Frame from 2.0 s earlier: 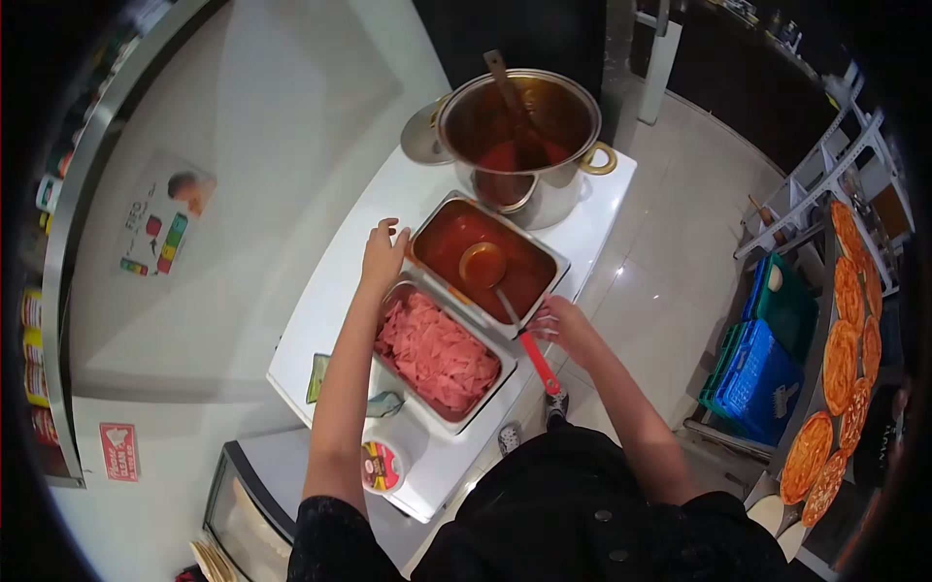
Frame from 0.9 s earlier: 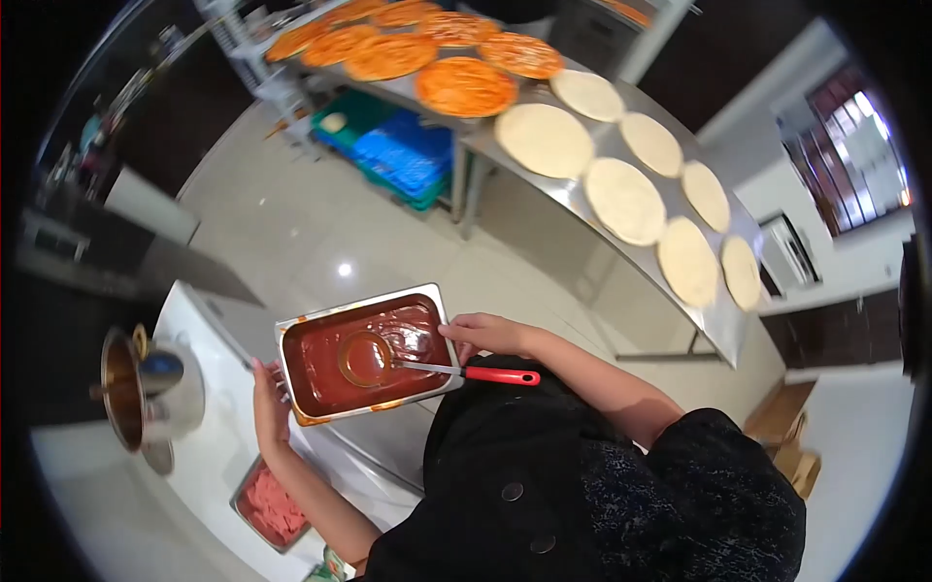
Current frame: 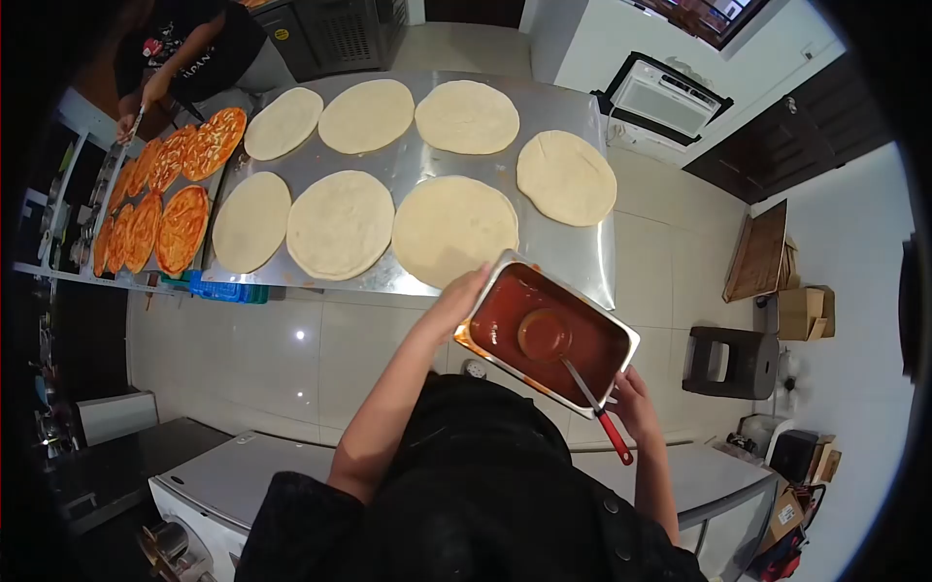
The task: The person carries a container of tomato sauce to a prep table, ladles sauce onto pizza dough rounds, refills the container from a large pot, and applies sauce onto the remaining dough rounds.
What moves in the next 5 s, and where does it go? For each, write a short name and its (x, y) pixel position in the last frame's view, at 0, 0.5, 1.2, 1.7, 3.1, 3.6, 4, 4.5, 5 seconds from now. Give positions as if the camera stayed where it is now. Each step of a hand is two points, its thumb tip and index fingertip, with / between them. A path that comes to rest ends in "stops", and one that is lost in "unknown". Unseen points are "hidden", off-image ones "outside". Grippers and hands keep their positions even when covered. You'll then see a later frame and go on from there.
rectangular steel sauce pan: (548, 335) (595, 276) (589, 267) stops
red-handled metal ladle: (572, 371) (621, 299) (622, 278) (627, 262) (632, 269) (633, 268) (631, 271) stops
left hand: (487, 264)/(496, 279) (547, 259)/(540, 259) (525, 270)/(524, 260) (521, 268)/(520, 260) stops
right hand: (620, 373)/(610, 375) (653, 280)/(650, 295) (657, 290)/(664, 286) (662, 301)/(669, 299) (668, 292)/(669, 313) stops

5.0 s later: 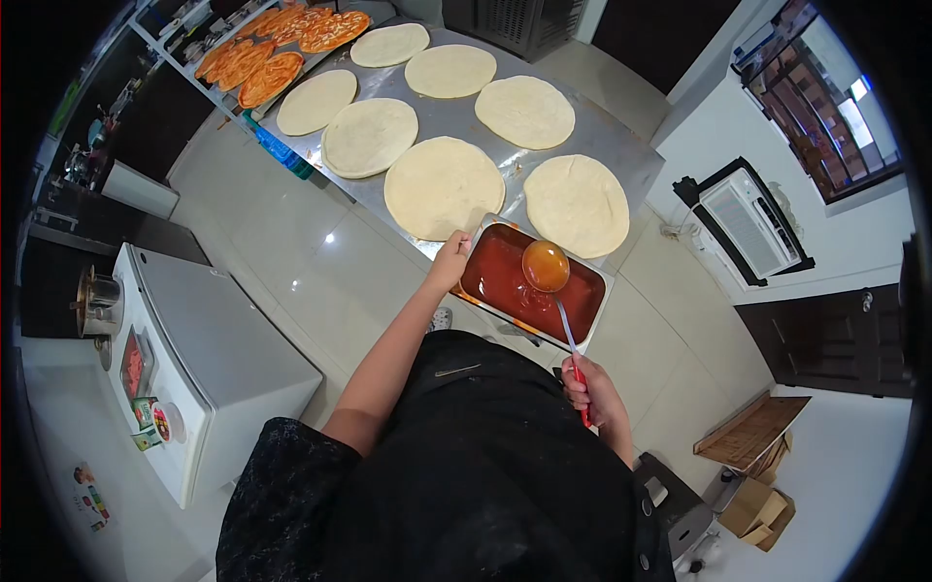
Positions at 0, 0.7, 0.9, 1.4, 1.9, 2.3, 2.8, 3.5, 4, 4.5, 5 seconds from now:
red-handled metal ladle: (562, 310) (563, 293) (559, 294) (559, 292) (537, 307) (518, 309) (537, 313) (521, 310) (550, 298) (558, 297) (563, 294)
left hand: (468, 241)/(471, 239) (468, 241)/(469, 238) (469, 241)/(468, 240) (469, 240)/(469, 239) (469, 240)/(469, 239) (469, 241)/(472, 239) (469, 240)/(472, 238) (469, 240)/(474, 239) (478, 228)/(482, 231) (490, 212)/(489, 211) (418, 257)/(418, 254)
right hand: (579, 351)/(568, 370) (588, 352)/(589, 341) (583, 352)/(584, 341) (582, 352)/(584, 339) (563, 353)/(560, 338) (545, 343)/(543, 333) (567, 349)/(560, 340) (552, 346)/(544, 338) (573, 347)/(566, 337) (581, 345)/(575, 335) (588, 341)/(582, 333)

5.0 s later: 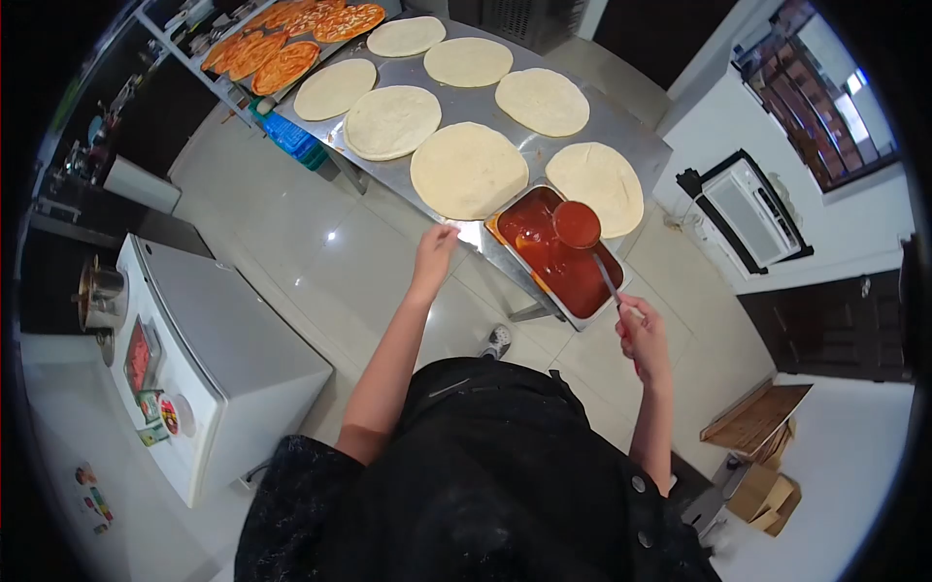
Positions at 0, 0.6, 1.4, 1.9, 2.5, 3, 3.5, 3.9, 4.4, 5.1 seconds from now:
red-handled metal ladle: (599, 262) (600, 278) (623, 272) (618, 271) (613, 271) (609, 273) (604, 274) (606, 273) (608, 275) (610, 267)
left hand: (453, 231)/(453, 229) (451, 293)/(452, 307) (541, 326)/(542, 334) (548, 314)/(551, 320) (541, 310)/(545, 317) (532, 315)/(536, 320) unknown
right hand: (623, 305)/(616, 299) (623, 325)/(616, 314) (648, 306)/(641, 298) (645, 305)/(638, 295) (638, 307)/(629, 298) (634, 309)/(625, 299) (629, 309)/(621, 301) (630, 309)/(622, 299) (629, 311)/(622, 303) (634, 305)/(627, 297)

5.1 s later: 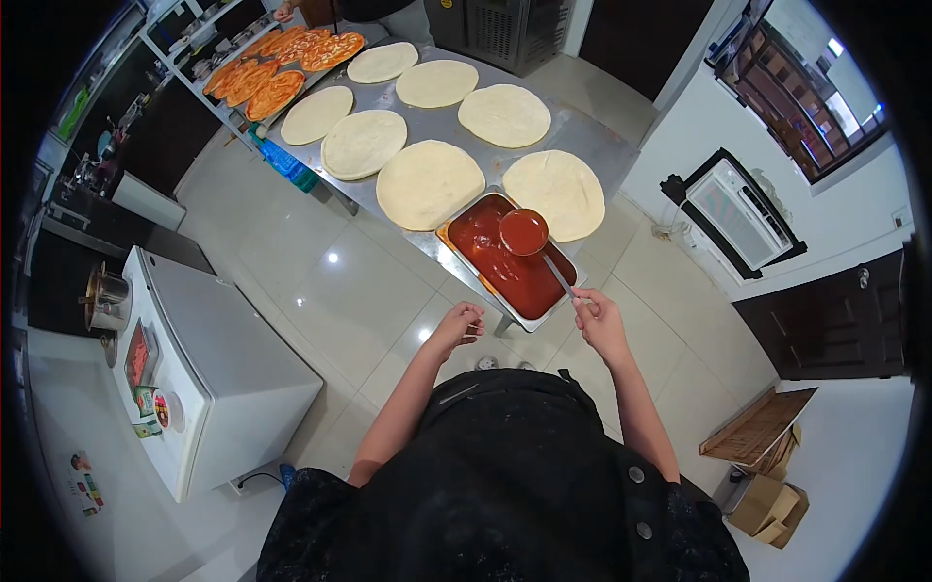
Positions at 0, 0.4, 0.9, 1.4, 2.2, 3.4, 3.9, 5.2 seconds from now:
red-handled metal ladle: (549, 263) (547, 263) (546, 268) (544, 267) (546, 264) (544, 287) (549, 283) (591, 188)
left hand: (479, 312)/(482, 315) (478, 311)/(481, 314) (480, 314)/(484, 316) (482, 315)/(485, 318) (484, 314)/(487, 317) (490, 314)/(495, 318) (500, 319)/(501, 321) (511, 313)/(512, 316)
right hand: (575, 300)/(571, 293) (573, 300)/(569, 293) (569, 305)/(565, 296) (571, 304)/(567, 295) (572, 303)/(567, 295) (568, 323)/(563, 310) (574, 322)/(568, 307) (629, 223)/(618, 208)

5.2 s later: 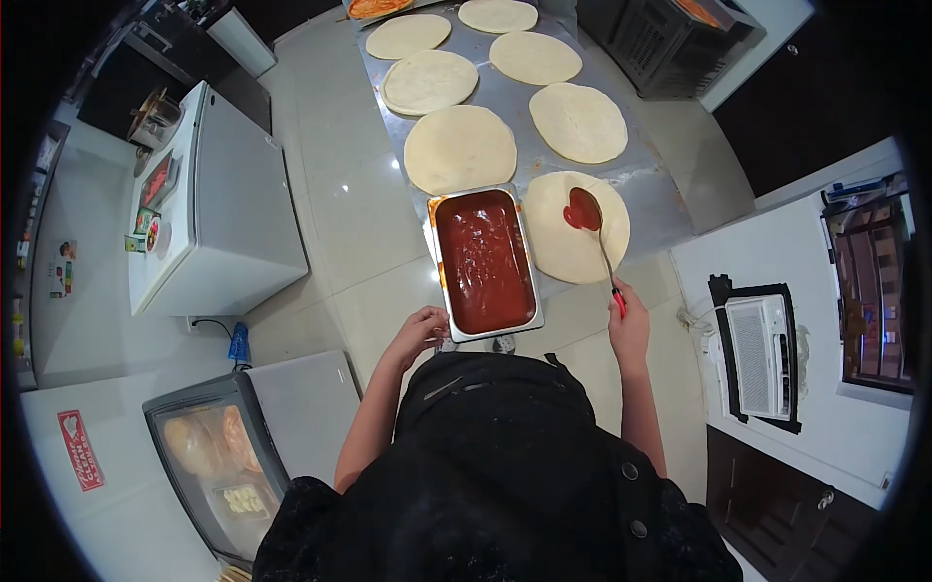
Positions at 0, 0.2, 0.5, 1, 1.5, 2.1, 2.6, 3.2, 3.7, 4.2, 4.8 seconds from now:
red-handled metal ladle: (601, 243) (604, 244) (606, 247) (606, 248) (609, 249) (615, 246) (511, 258) (507, 281) (591, 248) (602, 240) (604, 246)
right hand: (617, 302)/(617, 280) (621, 302)/(620, 282) (622, 307)/(621, 286) (621, 309)/(620, 288) (619, 312)/(621, 290) (616, 306)/(619, 288) (547, 309)/(542, 291) (536, 319)/(531, 305) (606, 300)/(603, 284) (619, 302)/(618, 281) (619, 304)/(620, 283)

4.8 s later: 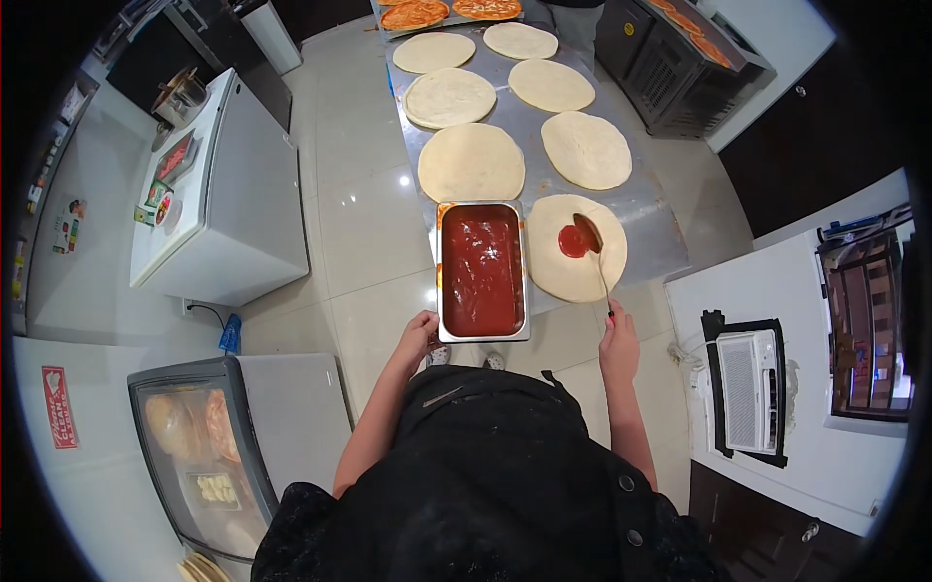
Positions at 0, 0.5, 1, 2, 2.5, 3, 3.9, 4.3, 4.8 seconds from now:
rectangular steel sauce pan: (482, 271) (480, 271) (480, 270) (480, 270) (482, 268) (478, 268) (454, 248) (450, 237) (446, 235)
red-handled metal ladle: (600, 263) (545, 265) (493, 300) (499, 298) (516, 267) (528, 251) (493, 187) (469, 164) (473, 156)
left hand: (436, 315)/(442, 322) (436, 314)/(442, 321) (436, 315)/(442, 322) (438, 314)/(442, 322) (434, 306)/(438, 313) (430, 302)/(430, 310) (402, 232)/(402, 241) (409, 210)/(411, 219) (407, 206)/(409, 216)
right hand: (611, 320)/(613, 299) (574, 313)/(575, 293) (518, 334)/(515, 317) (527, 325)/(521, 313) (548, 303)/(540, 292) (559, 283)/(550, 273) (508, 228)/(509, 219) (481, 203)/(486, 186) (482, 199)/(485, 181)

